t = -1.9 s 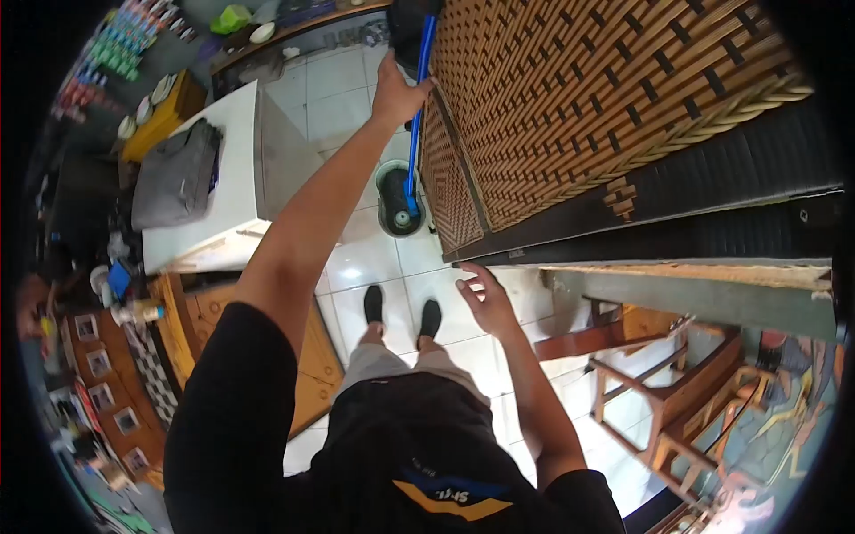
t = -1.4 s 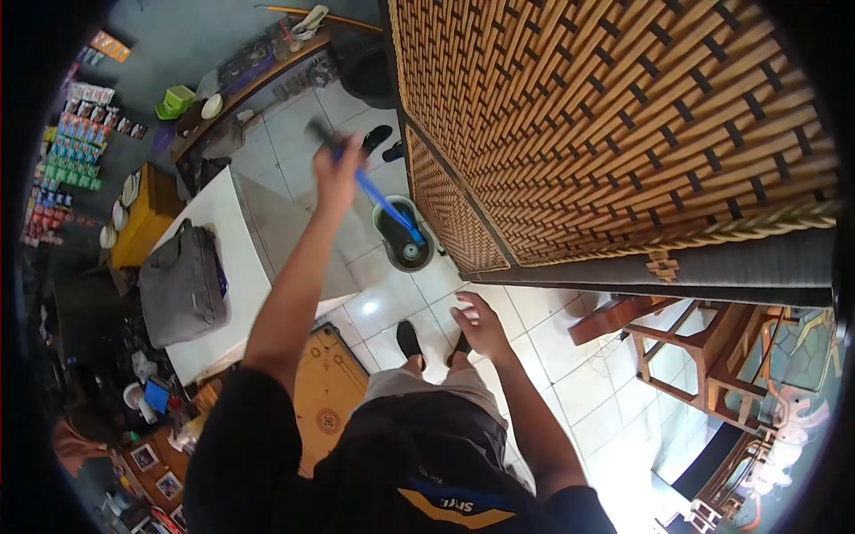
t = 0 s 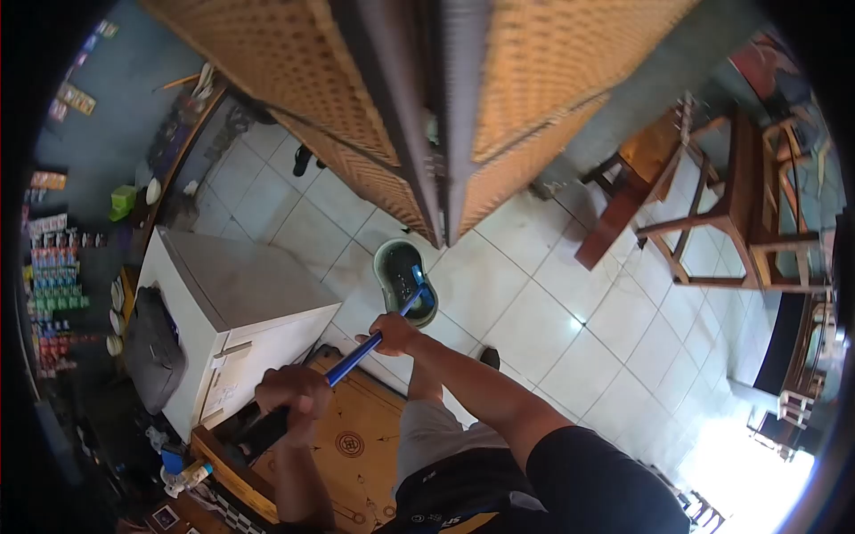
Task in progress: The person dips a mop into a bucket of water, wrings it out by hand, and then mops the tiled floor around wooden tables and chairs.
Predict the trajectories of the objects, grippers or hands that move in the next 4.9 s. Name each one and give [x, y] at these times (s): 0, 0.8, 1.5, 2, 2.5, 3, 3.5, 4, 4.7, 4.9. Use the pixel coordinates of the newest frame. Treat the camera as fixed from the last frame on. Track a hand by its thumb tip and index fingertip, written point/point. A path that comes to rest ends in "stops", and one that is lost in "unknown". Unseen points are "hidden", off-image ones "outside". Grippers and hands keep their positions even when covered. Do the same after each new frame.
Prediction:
blue-handled string mop: [378, 338] [541, 357] [495, 400] [500, 410] [481, 438] [495, 444] [441, 391] [519, 409] [482, 394] [478, 402]
pale green mop bucket: [405, 283] [475, 324] [462, 319] stops
left hand: [309, 408]/[302, 411] [651, 423]/[658, 416] [498, 403]/[502, 398] [481, 338]/[468, 348] [494, 352]/[495, 358] [440, 333]/[448, 351] [472, 320]/[479, 328] [464, 325]/[465, 328] [454, 323]/[460, 327] [466, 333]/[466, 335]
right hand: [360, 341]/[379, 343] [601, 362]/[594, 348] [488, 402]/[489, 394] [525, 393]/[527, 398] [503, 368]/[501, 367] [476, 354]/[473, 360] [468, 364]/[469, 365] [469, 367]/[465, 355] [481, 308]/[464, 319] [471, 299]/[458, 309]

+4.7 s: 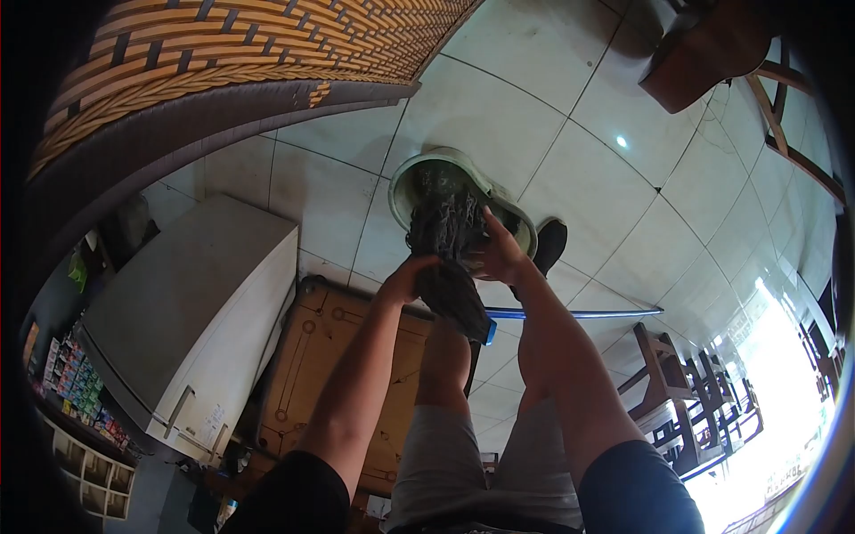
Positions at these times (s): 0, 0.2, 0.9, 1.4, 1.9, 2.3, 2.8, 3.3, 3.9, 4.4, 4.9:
blue-handled string mop: [514, 314] [507, 326] [499, 334] [498, 339] [505, 344] [507, 350] [511, 346] [507, 345] [506, 347] [558, 345] [509, 358]
left hand: [432, 256]/[447, 256] [458, 270]/[464, 260] [472, 280]/[467, 259] [477, 293]/[478, 281] [478, 300]/[472, 286] [483, 296]/[480, 275] [483, 294]/[480, 280] [486, 303]/[465, 285] [486, 307]/[483, 284] [482, 305]/[460, 280] [476, 318]/[475, 301]
right hand: [477, 217]/[455, 232] [455, 203]/[440, 217] [457, 213]/[449, 215] [463, 225]/[456, 231] [453, 225]/[454, 234] [452, 235]/[462, 235] [434, 246]/[449, 233] [451, 252]/[481, 243] [447, 239]/[456, 240] [444, 255]/[463, 236] [472, 245]/[455, 249]

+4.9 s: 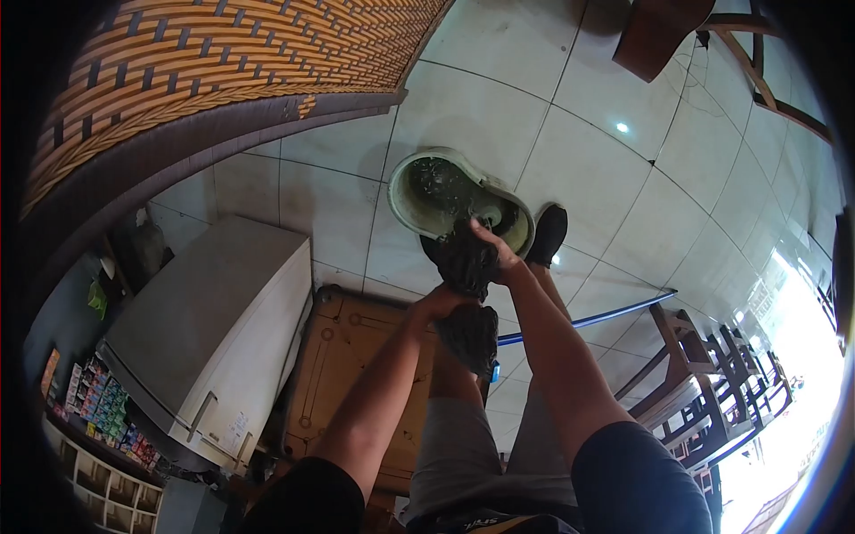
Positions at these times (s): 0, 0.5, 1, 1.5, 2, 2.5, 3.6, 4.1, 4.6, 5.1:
blue-handled string mop: [516, 338] [504, 335] [546, 333] [648, 339] hidden hidden hidden hidden hidden hidden
left hand: [479, 303]/[479, 288] [478, 300]/[470, 289] [475, 303]/[465, 282] [467, 323]/[477, 321] unknown
right hand: [465, 230]/[452, 237] [454, 233]/[462, 236] [534, 252]/[564, 244] [684, 322]/[666, 318] unknown

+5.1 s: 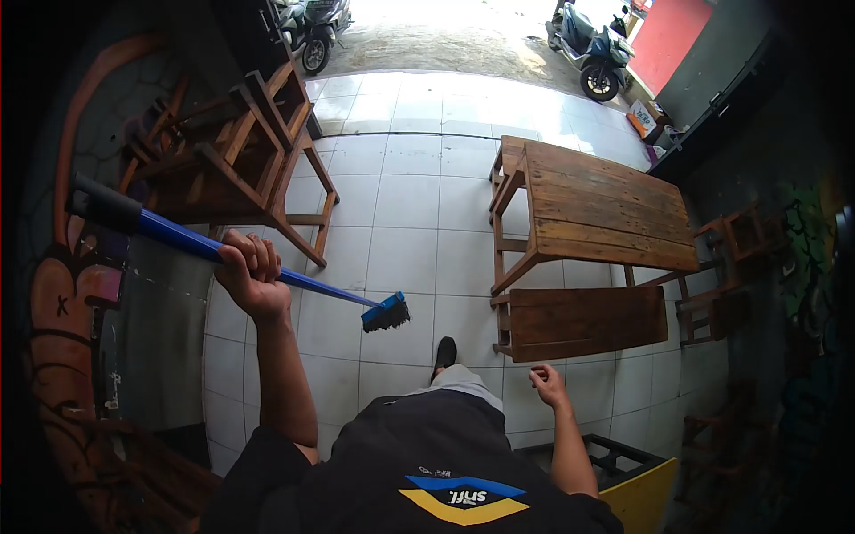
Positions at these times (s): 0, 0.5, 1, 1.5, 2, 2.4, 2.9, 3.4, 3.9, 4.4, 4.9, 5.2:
blue-handled string mop: [310, 284] [366, 80] [399, 71] [400, 73] [446, 61] [475, 63] [533, 92] [472, 71] [458, 77] [410, 72] [332, 87] [358, 76]
left hand: [211, 253]/[244, 270] [325, 35]/[334, 51] [373, 32]/[366, 44] [358, 38]/[352, 46] [426, 24]/[417, 28] [459, 15]/[450, 20] [509, 69]/[505, 74] [454, 24]/[443, 28] [418, 38]/[412, 44] [383, 36]/[377, 43] [347, 50]/[340, 55] [340, 34]/[333, 40]
right hand: [528, 372]/[530, 369] [361, 120]/[365, 104] [378, 90]/[386, 99] [380, 89]/[387, 95] [425, 73]/[433, 80] [448, 64]/[453, 74] [526, 108]/[530, 115] [448, 89]/[457, 97] [444, 100]/[453, 107] [407, 103]/[415, 108] [314, 118]/[323, 124] [350, 108]/[360, 114]

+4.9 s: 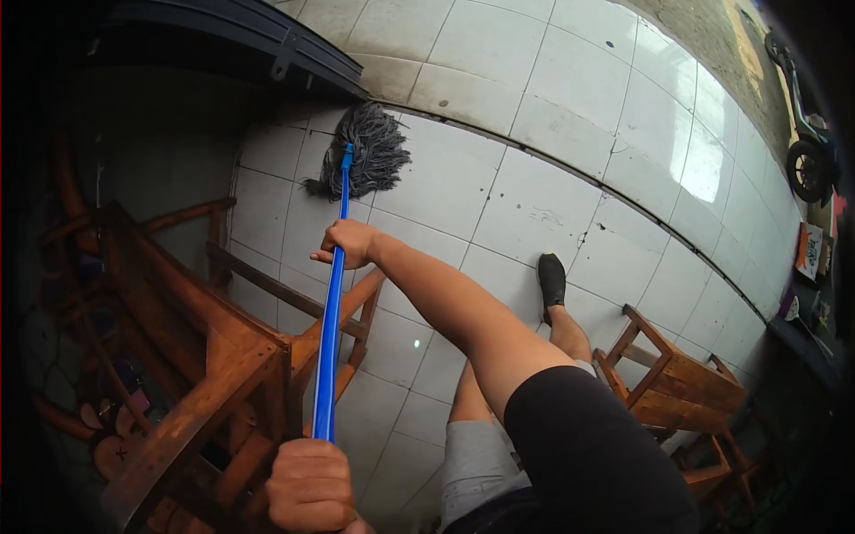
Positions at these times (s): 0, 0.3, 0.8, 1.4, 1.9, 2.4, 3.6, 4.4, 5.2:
blue-handled string mop: [341, 247] [453, 309] [533, 332] [306, 221] [382, 180] [334, 194] [547, 252] [456, 233] [389, 385]
left hand: outside/[339, 527] outside outside/[382, 528] [414, 284]/[393, 288] [475, 404]/[465, 392] [491, 399]/[482, 395] [484, 446]/[477, 443] [436, 438]/[428, 429] outside
right hand: [316, 258]/[344, 260] [415, 302]/[442, 308] [521, 296]/[538, 314] [318, 217]/[328, 217] [539, 211]/[526, 191] [457, 208]/[453, 195] [716, 354]/[725, 338] [611, 335]/[629, 341] [367, 383]/[356, 355]

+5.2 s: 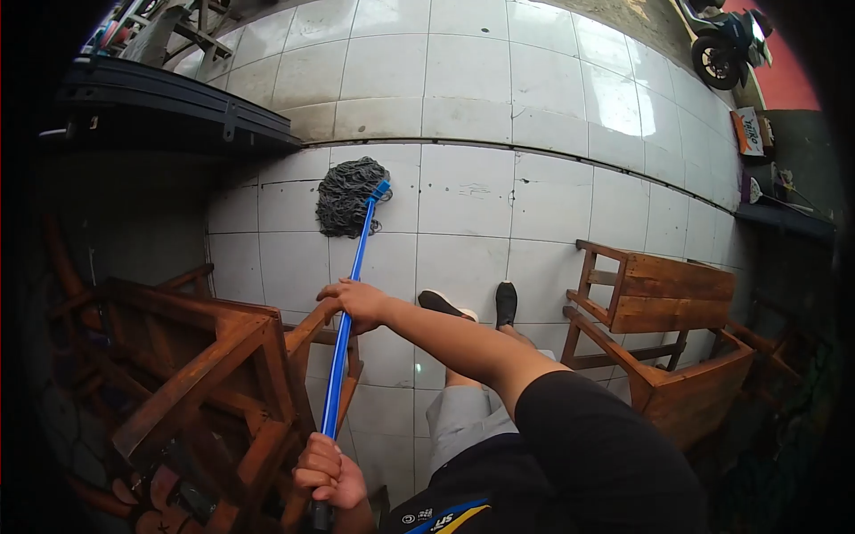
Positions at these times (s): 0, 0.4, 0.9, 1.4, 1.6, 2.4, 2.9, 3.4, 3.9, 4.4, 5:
blue-handled string mop: [350, 300] [453, 296] [602, 280] [421, 373] [382, 377] [584, 377] [426, 445] [480, 449] [505, 447] [407, 482] [524, 474]
left hand: [308, 486]/[325, 478] [370, 458]/[371, 472] [606, 360]/[582, 374] [436, 527]/[411, 523] [442, 520]/[419, 522] [588, 495]/[572, 492] outside outside outside outside outside
right hand: [346, 334]/[332, 312] [407, 317]/[423, 313] [568, 265]/[577, 278] [404, 341]/[422, 347] [359, 360]/[375, 361] [549, 349]/[559, 356] [407, 412]/[423, 413] [453, 420]/[466, 415] [487, 409]/[502, 411] [389, 458]/[400, 453] [500, 442]/[508, 440]

